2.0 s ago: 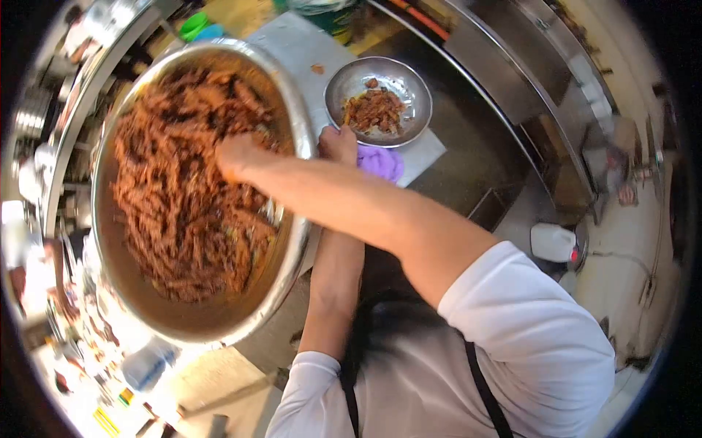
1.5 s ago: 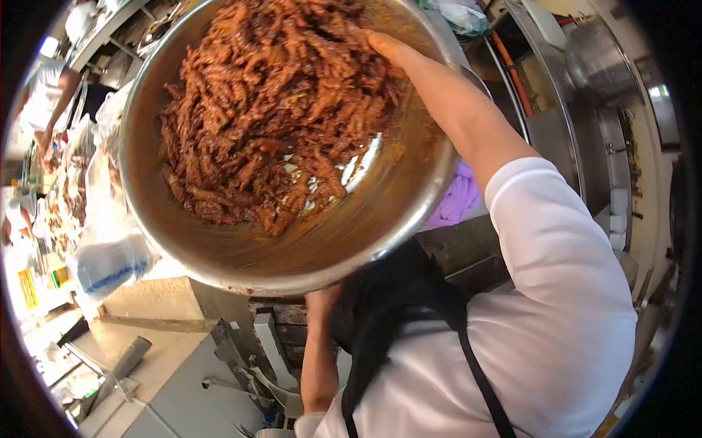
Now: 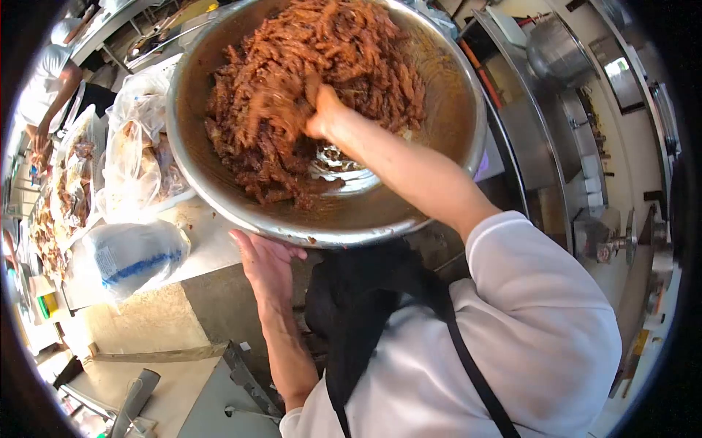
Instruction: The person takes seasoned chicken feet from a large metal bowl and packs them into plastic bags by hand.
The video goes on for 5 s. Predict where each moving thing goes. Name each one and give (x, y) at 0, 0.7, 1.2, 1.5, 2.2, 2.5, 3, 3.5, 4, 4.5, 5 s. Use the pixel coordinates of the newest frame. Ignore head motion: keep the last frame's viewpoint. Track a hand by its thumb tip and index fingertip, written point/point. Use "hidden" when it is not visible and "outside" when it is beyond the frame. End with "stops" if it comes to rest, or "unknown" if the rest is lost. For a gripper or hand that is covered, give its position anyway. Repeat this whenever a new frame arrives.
clear plastic bag: hidden hidden hidden hidden (122, 248) (84, 333) (235, 290) (239, 238) (227, 277) (228, 260) (211, 262)
handful of seasoned chicken feet: hidden hidden hidden hidden hidden hidden hidden hidden (385, 164) (391, 185) (273, 233)
left hand: (227, 236)/(278, 226) (236, 240)/(277, 215) (223, 268)/(245, 241) (216, 296)/(222, 284) (96, 253)/(88, 256) unknown
right hand: (314, 74)/(281, 87) (360, 194)/(351, 186) (370, 206)/(359, 207) (469, 64)/(461, 58) (383, 128)/(373, 124) (406, 137)/(403, 132) (403, 147)/(391, 144) (386, 142)/(390, 146) (400, 163)/(380, 153) (380, 196)/(383, 184) (238, 228)/(242, 253)

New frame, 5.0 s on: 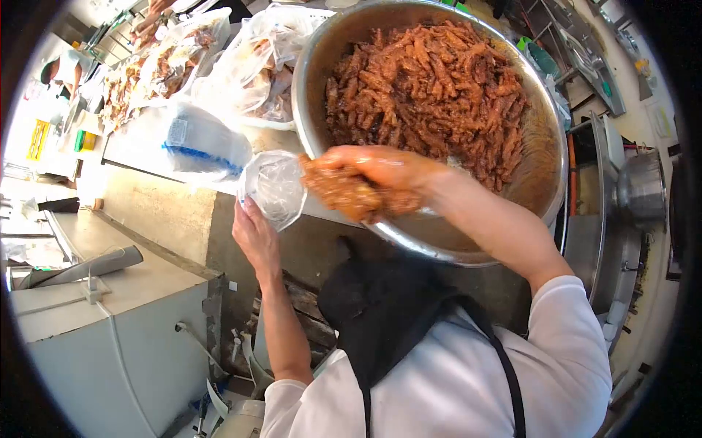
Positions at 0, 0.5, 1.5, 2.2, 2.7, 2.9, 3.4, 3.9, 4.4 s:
clear plastic bag: (273, 188) (263, 165) hidden hidden hidden hidden hidden hidden hidden
clear plastic bag: hidden hidden hidden (128, 205) (296, 208) (306, 196) (286, 206) (285, 212) (292, 207)
handful of seasoned chicken feet: (351, 191) (263, 208) hidden hidden hidden hidden hidden hidden hidden
left hand: (248, 200)/(251, 199) (227, 116)/(231, 109) (167, 104)/(164, 103) (44, 192)/(56, 181) (280, 151)/(267, 149) (325, 207)/(290, 183) (280, 193)/(275, 198) (289, 212)/(275, 202) (275, 220)/(259, 212)
right hand: (326, 169)/(314, 191) (329, 137)/(316, 135) (451, 163)/(447, 167) (470, 208)/(476, 203) (456, 194)/(456, 187) (421, 198)/(430, 191) (469, 211)/(469, 203) (441, 178)/(431, 163) (480, 216)/(475, 203)

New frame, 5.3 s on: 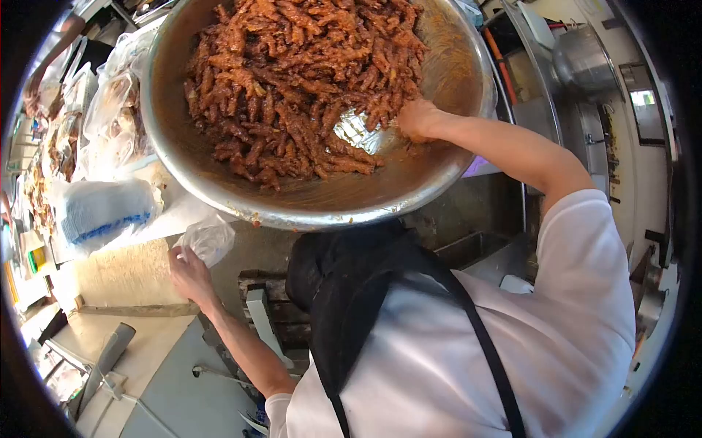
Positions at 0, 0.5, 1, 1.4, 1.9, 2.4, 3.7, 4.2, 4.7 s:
clear plastic bag: (206, 240) (186, 238) (176, 236) (147, 257) (70, 139) hidden hidden hidden hidden
clear plastic bag: hidden hidden hidden hidden hidden (87, 201) (207, 216) (205, 228) (164, 234)
handful of seasoned chicken feet: (410, 129) (379, 165) (303, 188) (159, 245) (103, 165) hidden hidden hidden hidden
handful of seasoned chicken feet: hidden hidden hidden hidden hidden hidden (382, 144) (388, 136) (179, 248)
left hand: (186, 245)/(186, 253) (162, 257)/(162, 255) (150, 260)/(146, 252) (127, 272)/(126, 261) unknown
right hand: (413, 139)/(411, 131) (368, 169)/(373, 163) (271, 189)/(279, 187) (137, 239)/(141, 244) (212, 71)/(214, 68) (358, 135)/(347, 120) (369, 147)/(369, 139) (390, 150)/(390, 137) (159, 252)/(171, 256)

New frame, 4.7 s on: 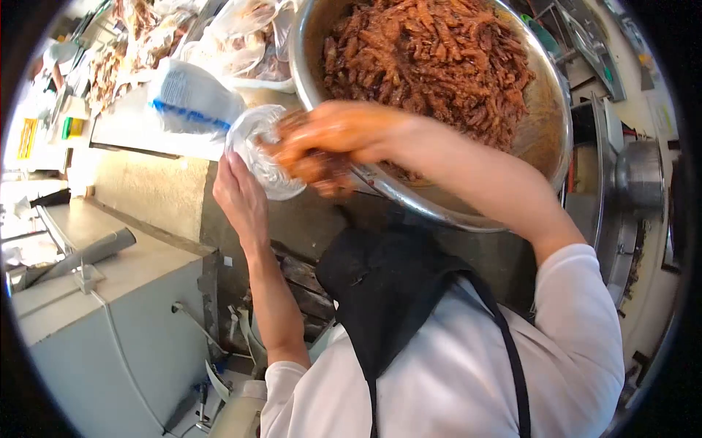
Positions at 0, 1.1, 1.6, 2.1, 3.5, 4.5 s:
clear plastic bag: hidden hidden hidden (109, 117) (313, 178) (231, 172)
handful of seasoned chicken feet: hidden hidden (475, 170) (466, 165) (441, 167) (239, 161)
left hand: (234, 157)/(236, 151) (175, 79)/(162, 70) (120, 93)/(111, 86) (46, 115)/(50, 116) (301, 165)/(292, 166) (215, 172)/(213, 158)
right hand: (286, 155)/(293, 166) (475, 171)/(468, 167) (470, 168)/(474, 165) (458, 149)/(458, 142) (445, 178)/(433, 164) (217, 139)/(221, 155)

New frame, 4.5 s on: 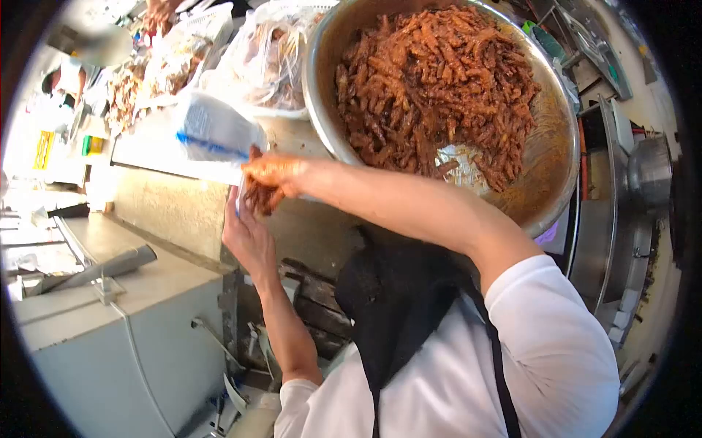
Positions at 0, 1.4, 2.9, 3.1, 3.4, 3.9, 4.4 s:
left hand: (238, 200)/(235, 186) (211, 66)/(201, 61) (318, 134)/(344, 135) stops
right hand: (238, 168)/(243, 182) (519, 149)/(522, 156) (447, 88)/(421, 81) (454, 59)/(432, 41) (487, 26)/(473, 40) (494, 131)/(488, 142) (460, 81)/(428, 76)

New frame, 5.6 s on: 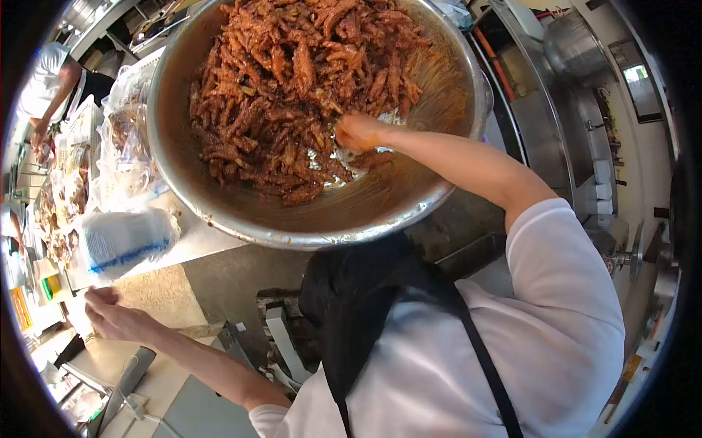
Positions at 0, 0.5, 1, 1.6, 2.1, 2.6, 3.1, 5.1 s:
clear plastic bag: hidden (106, 242) (161, 333) (223, 239) (205, 281) (197, 269) (177, 277) hidden
handful of seasoned chicken feet: hidden hidden (372, 156) (361, 187) (394, 123) (359, 188) (176, 266) hidden
left hand: (87, 292)/(92, 285) (68, 253)/(67, 255) (90, 311)/(92, 299) (236, 235)/(206, 226) (187, 292)/(191, 291) (172, 282)/(175, 276) (164, 294)/(158, 282) unknown
right hand: (345, 149)/(341, 139) (366, 125)/(369, 120) (361, 136)/(378, 132) (359, 200)/(360, 185) (376, 108)/(369, 120) (348, 199)/(334, 191) (159, 260)/(165, 273) (370, 135)/(368, 131)

